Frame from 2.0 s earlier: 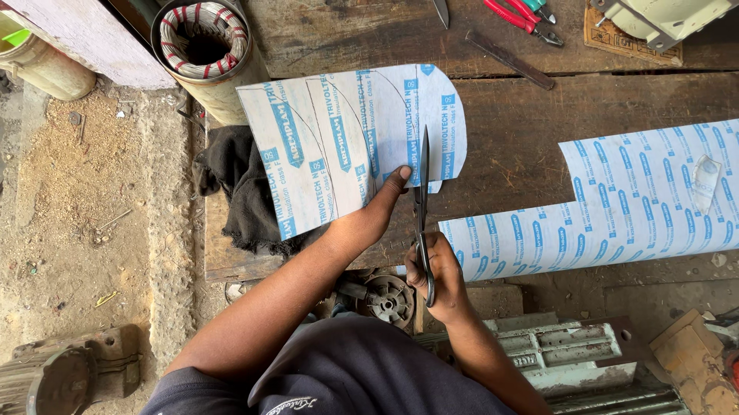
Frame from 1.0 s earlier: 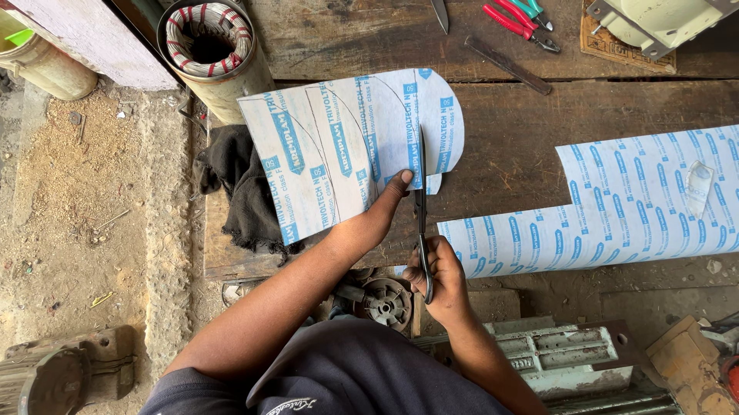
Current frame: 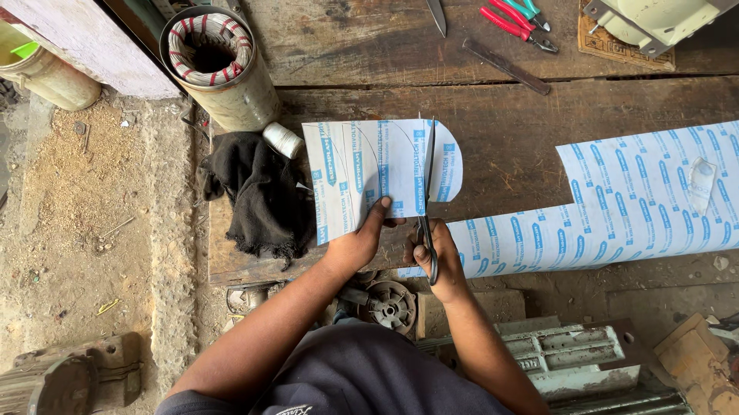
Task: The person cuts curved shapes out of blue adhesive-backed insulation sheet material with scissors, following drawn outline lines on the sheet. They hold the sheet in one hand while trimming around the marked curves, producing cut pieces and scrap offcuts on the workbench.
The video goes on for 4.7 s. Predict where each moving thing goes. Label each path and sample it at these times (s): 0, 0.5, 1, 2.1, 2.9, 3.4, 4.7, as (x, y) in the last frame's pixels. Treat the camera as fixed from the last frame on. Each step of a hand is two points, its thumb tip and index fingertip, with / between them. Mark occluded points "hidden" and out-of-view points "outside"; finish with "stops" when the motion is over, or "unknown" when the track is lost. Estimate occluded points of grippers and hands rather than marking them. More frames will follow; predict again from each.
large black-handled scissors: (427, 207) (427, 207) (427, 207) (430, 196) (406, 194) (362, 202) (367, 213)
blue-printed insulation sheet with drawn curves: (372, 175) (372, 176) (371, 177) (362, 169) (307, 152) (292, 131) (291, 126)
curved insulation cutout: (446, 164) (446, 160) (445, 158) (432, 185) stops
left hand: (387, 203)/(391, 196) (389, 205)/(395, 201) (388, 207)/(394, 203) (383, 187)/(382, 185) (351, 177)/(356, 173) (339, 167)/(347, 159) (338, 172)/(348, 164)
right hand: (419, 250)/(414, 229) (413, 247)/(418, 232) (411, 249)/(419, 238) (420, 208)/(424, 218) (397, 234)/(387, 228) (334, 258)/(344, 228) (334, 265)/(351, 247)

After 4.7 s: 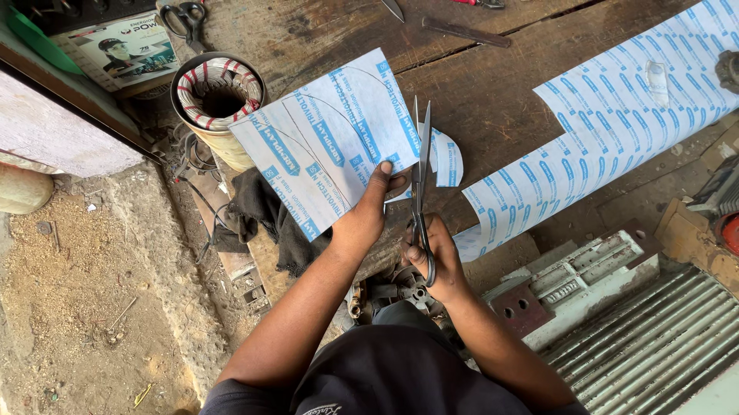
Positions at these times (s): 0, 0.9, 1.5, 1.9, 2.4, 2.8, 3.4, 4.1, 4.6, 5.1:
large black-handled scissors: (420, 196) (424, 208) (429, 214) (439, 218) (448, 211) (464, 199) (454, 192) (456, 185) stops
blue-printed insulation sheet with drawn curves: (328, 141) (333, 141) (340, 146) (359, 164) (369, 160) (388, 152) (377, 144) (388, 154) stops
left hand: (386, 167)/(388, 158) (385, 176)/(397, 165) (389, 184)/(396, 175) (400, 201)/(406, 188) (408, 195)/(414, 187) (424, 188)/(428, 177) (410, 187)/(406, 177) (413, 200)/(412, 190) (416, 196)/(418, 190) (411, 201)/(417, 199)
right hand: (411, 251)/(413, 232) (410, 261)/(420, 245) (415, 269)/(425, 251) (430, 274)/(432, 244) (438, 260)/(444, 241) (459, 252)/(463, 234) (452, 243)/(455, 226) (465, 237)/(455, 211) (461, 230)/(453, 207) (468, 230)/(458, 208)

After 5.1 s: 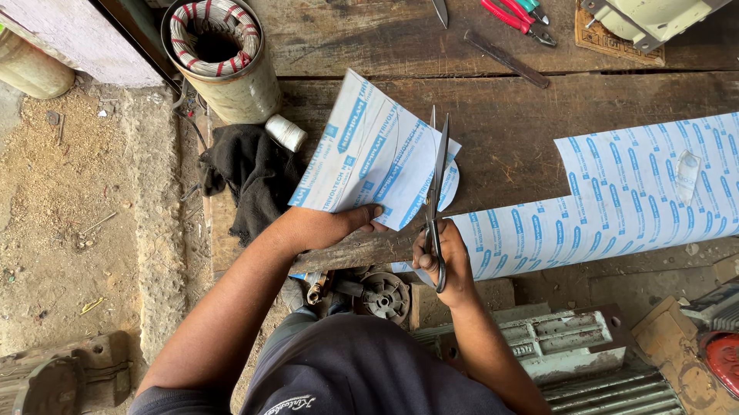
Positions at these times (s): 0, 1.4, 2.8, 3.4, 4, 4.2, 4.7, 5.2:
large black-handled scissors: (433, 205) (429, 204) (429, 213) (427, 219) (428, 221) (428, 219) (452, 195) (461, 181)
blue-printed insulation sheet with drawn curves: (372, 156) (365, 160) (356, 157) (357, 166) (358, 169) (365, 172) (370, 183) (383, 170)
left hand: (373, 210)/(381, 210) (365, 213)/(371, 214) (340, 211)/(344, 206) (338, 220)/(341, 212) (335, 225)/(338, 216) (339, 224)/(343, 216) (392, 236)/(396, 220) (385, 204)/(382, 191)
right hand: (422, 259)/(424, 233) (417, 251)/(424, 231) (426, 266)/(427, 234) (427, 274)/(427, 244) (422, 274)/(427, 250) (417, 268)/(424, 247) (424, 246)/(433, 224) (443, 229)/(443, 212)

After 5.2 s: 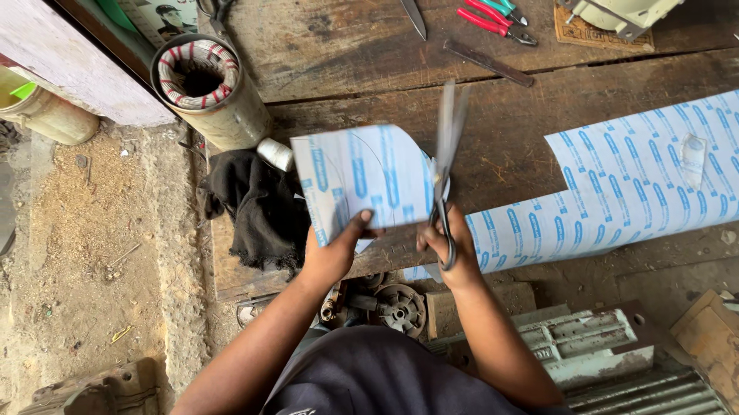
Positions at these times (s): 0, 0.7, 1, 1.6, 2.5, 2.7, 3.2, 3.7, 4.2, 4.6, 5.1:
large black-handled scissors: (442, 184) (411, 232) (399, 231) (403, 226) (406, 223) (405, 223) (406, 223) (406, 222) (407, 221) (407, 219) (414, 210)
blue-printed insulation sheet with drawn curves: (363, 181) (328, 140) (352, 147) (358, 148) (361, 150) (360, 152) (359, 151) (357, 151) (356, 150) (353, 150) (367, 176)
left hand: (367, 213)/(365, 201) (347, 180)/(341, 167) (365, 186)/(362, 175) (371, 188)/(370, 183) (371, 192)/(371, 187) (371, 192)/(370, 186) (370, 193)/(369, 189) (369, 192)/(368, 188) (372, 192)/(372, 185) (371, 189)/(374, 180) (390, 213)/(392, 205)
right hand: (428, 233)/(429, 217) (416, 283)/(400, 253) (401, 280)/(392, 250) (401, 275)/(395, 241) (400, 278)/(401, 252) (400, 278)/(402, 252) (395, 275)/(404, 256) (395, 274)/(405, 258) (395, 272)/(407, 258) (396, 270)/(408, 257) (414, 258)/(405, 228)

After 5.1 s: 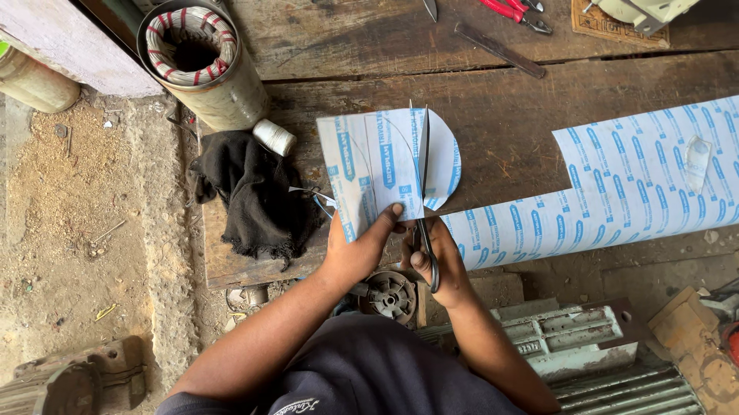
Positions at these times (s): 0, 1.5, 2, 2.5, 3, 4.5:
large black-handled scissors: (420, 205) (436, 198) (433, 198) (446, 183) (408, 170) (352, 250)
blue-printed insulation sheet with drawn curves: (373, 168) (398, 172) (401, 173) (385, 195) (351, 198) (272, 174)
curved insulation cutout: (441, 156) (454, 153) (427, 154) (422, 158) stops
left hand: (395, 209)/(398, 200) (416, 213)/(416, 207) (418, 199)/(419, 199) (398, 225)/(401, 220) (362, 230)/(378, 216) (268, 225)/(301, 202)
right hand: (418, 257)/(408, 223) (425, 239)/(424, 229) (422, 209)/(418, 213) (421, 213)/(432, 205) (389, 220)/(401, 204) (335, 321)/(343, 257)

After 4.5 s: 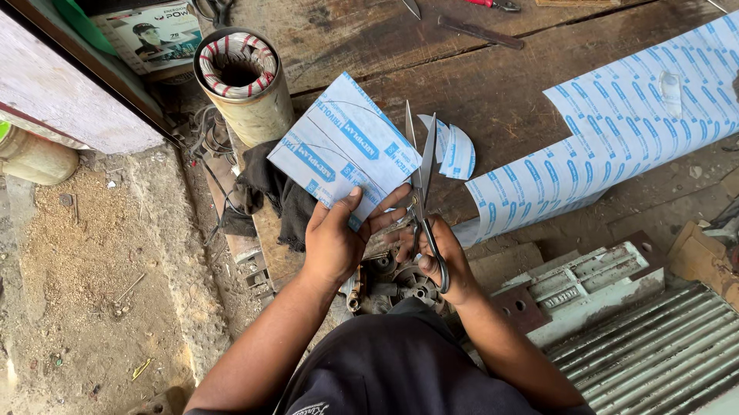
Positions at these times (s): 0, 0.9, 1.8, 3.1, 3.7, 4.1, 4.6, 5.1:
large black-handled scissors: (420, 204) (417, 198) (416, 199) (412, 200) (422, 197) (447, 183) (465, 161) (462, 156)
blue-printed insulation sheet with drawn curves: (345, 148) (342, 142) (345, 131) (336, 123) (354, 119) (383, 106) (414, 113) (414, 107)
left hand: (352, 190)/(370, 171) (349, 182)/(371, 167) (350, 181)/(370, 175) (338, 171)/(351, 183) (354, 161)/(363, 171) (384, 146)/(392, 154) (410, 150)/(415, 159) (409, 144)/(413, 152)
right hand: (425, 261)/(408, 217) (422, 254)/(407, 215) (413, 254)/(413, 228) (406, 256)/(415, 235) (417, 248)/(426, 236) (447, 232)/(455, 221) (481, 208)/(461, 187) (470, 205)/(463, 185)

